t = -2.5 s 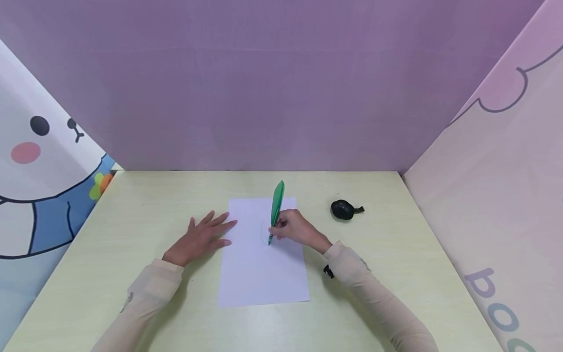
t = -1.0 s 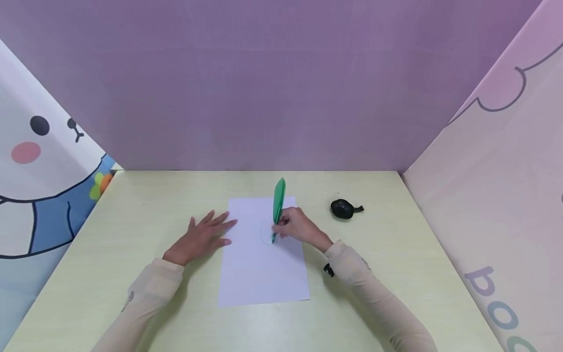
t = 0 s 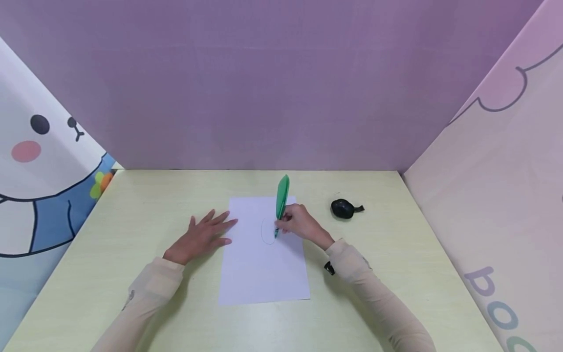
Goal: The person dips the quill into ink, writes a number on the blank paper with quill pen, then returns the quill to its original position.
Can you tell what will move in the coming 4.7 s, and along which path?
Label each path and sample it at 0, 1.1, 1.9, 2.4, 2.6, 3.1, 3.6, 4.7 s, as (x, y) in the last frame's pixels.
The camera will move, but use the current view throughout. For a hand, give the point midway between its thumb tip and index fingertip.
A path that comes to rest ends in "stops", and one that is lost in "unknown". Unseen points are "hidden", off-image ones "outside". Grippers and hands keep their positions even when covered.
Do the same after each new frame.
right hand: (275, 225) (275, 221) (273, 220) (271, 219) (270, 218) (269, 218) (266, 218) (263, 220)

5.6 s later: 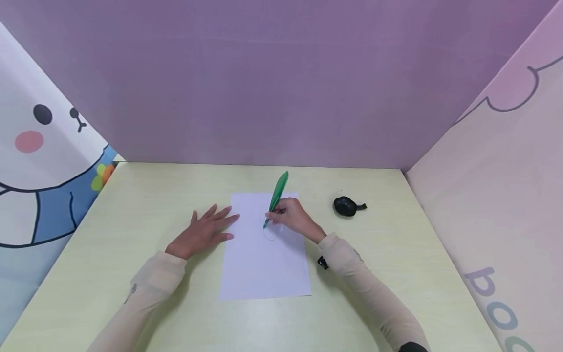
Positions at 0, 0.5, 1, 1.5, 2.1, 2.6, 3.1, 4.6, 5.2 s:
green feather quill pen: (277, 196) (282, 191) (288, 190) (289, 193) (293, 196) (296, 198) (301, 199) (307, 207) (313, 208)
right hand: (266, 217) (270, 211) (275, 208) (275, 209) (279, 208) (281, 207) (285, 206) (292, 208) (298, 208)

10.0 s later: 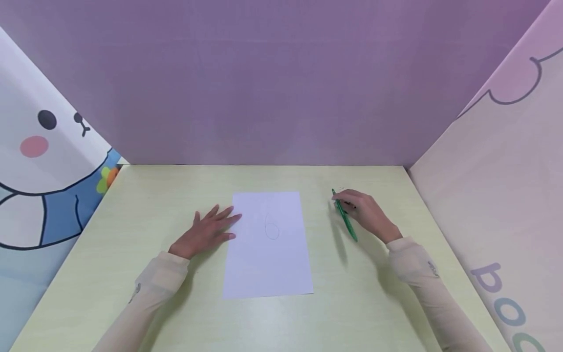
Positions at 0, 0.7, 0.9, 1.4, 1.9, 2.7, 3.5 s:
green feather quill pen: (345, 216) (353, 213) (356, 204) (360, 207) (364, 211) (368, 217) hidden
right hand: (336, 203) (344, 198) (344, 197) (348, 196) (353, 199) (359, 203) unknown

